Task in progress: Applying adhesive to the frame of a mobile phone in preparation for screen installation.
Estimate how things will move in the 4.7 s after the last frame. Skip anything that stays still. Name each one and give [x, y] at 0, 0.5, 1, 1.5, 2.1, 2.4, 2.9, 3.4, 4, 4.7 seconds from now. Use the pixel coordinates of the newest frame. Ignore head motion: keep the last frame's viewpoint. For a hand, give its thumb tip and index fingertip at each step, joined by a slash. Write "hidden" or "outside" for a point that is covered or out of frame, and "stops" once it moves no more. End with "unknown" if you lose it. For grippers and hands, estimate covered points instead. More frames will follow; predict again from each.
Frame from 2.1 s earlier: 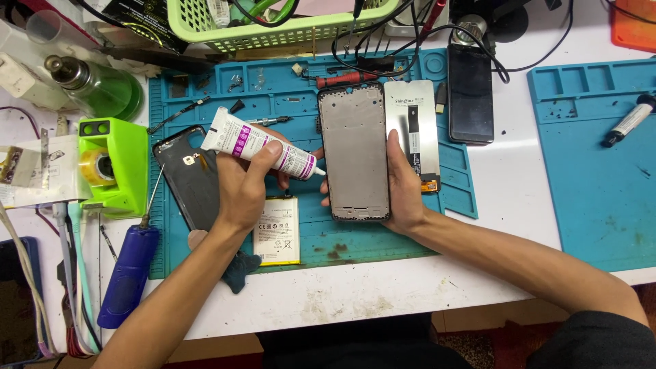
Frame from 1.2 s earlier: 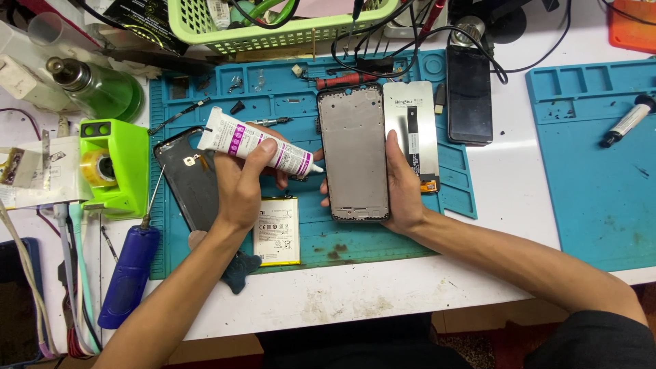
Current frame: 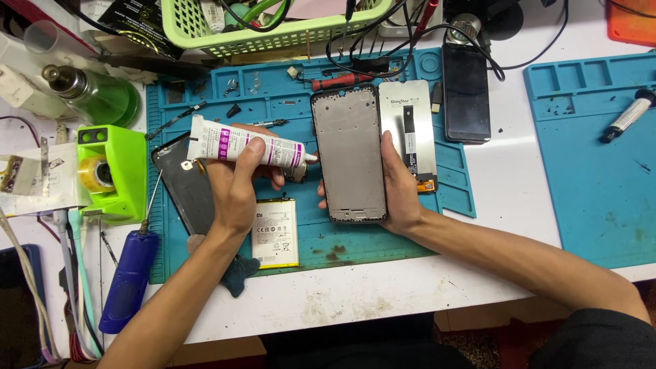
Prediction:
white and purple adhesive tube: [251, 148] [252, 147] [253, 147] [247, 142] [243, 140] [238, 139] [233, 138] [245, 153] [238, 141] [252, 146]
phone frame with grey metal plate: [350, 155] [349, 155] [349, 155] [348, 155] [348, 155] [346, 156] [346, 158] [349, 157] [335, 162] [349, 136]
left hand: [260, 141]/[275, 138] [262, 140]/[277, 138] [261, 140]/[278, 139] [252, 137]/[269, 128] [247, 136]/[264, 125] [244, 135]/[259, 122] [239, 137]/[253, 117] [247, 141]/[264, 138] [235, 132]/[260, 135] [265, 138]/[282, 152]
right hand: [387, 139]/[319, 153] [389, 136]/[318, 152] [388, 135]/[317, 151] [392, 124]/[312, 149] [389, 126]/[310, 151] [388, 127]/[309, 152] [386, 131]/[311, 158] [379, 130]/[312, 157] [331, 201]/[323, 156] [344, 178]/[340, 162]

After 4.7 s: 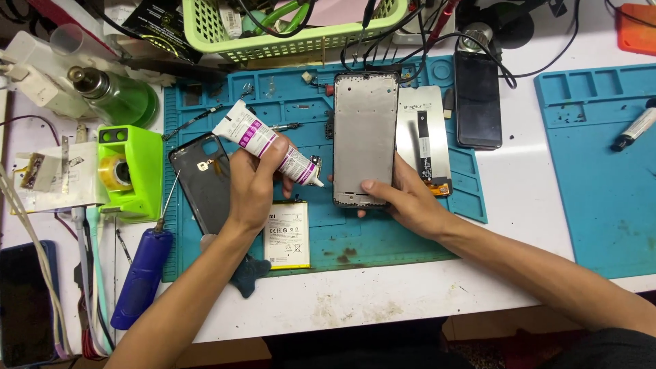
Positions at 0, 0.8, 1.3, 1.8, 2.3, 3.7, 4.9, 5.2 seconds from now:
left hand: [283, 140]/[298, 154] [295, 150]/[301, 156] [296, 153]/[302, 157] [296, 157]/[303, 157] [292, 155]/[299, 154] [291, 150]/[302, 152] [288, 152]/[297, 148] [286, 153]/[296, 147]

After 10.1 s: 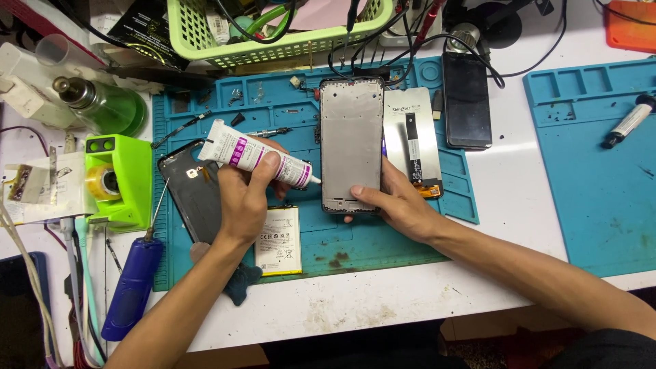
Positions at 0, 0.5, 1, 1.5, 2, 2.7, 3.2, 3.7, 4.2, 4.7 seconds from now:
white and purple adhesive tube: [258, 157] [257, 156] [257, 156] [257, 153] [259, 154] [269, 165] [266, 168] stops
phone frame with grey metal plate: [352, 145] [353, 145] [352, 145] [352, 145] [353, 144] [355, 143] [367, 138] stops
left hand: [276, 155]/[287, 156] [273, 155]/[287, 155] [272, 152]/[285, 153] [270, 148]/[285, 153] [273, 149]/[287, 153] [290, 164]/[298, 170] [286, 167]/[294, 166] [293, 174]/[299, 167] stops

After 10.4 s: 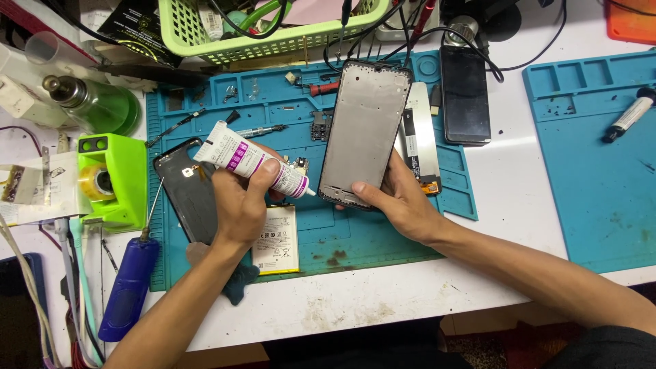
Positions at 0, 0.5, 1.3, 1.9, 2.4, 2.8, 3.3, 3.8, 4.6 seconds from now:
white and purple adhesive tube: [255, 162] [263, 164] [273, 170] [268, 159] [272, 160] [273, 162] [276, 169] [283, 177] [281, 175]
phone frame with grey metal plate: [365, 133] [368, 132] [428, 137] stops
left hand: [273, 161]/[282, 162] [280, 165]/[289, 164] [267, 165]/[291, 156] [265, 155]/[284, 146] [273, 157]/[290, 157] [271, 157]/[286, 147] [276, 161]/[292, 155] [284, 170]/[301, 165] [282, 168]/[299, 162]
right hand: [344, 187]/[348, 160] [349, 186]/[355, 159] [380, 164]/[395, 146] [374, 171]/[389, 154] [377, 170]/[385, 159] stops

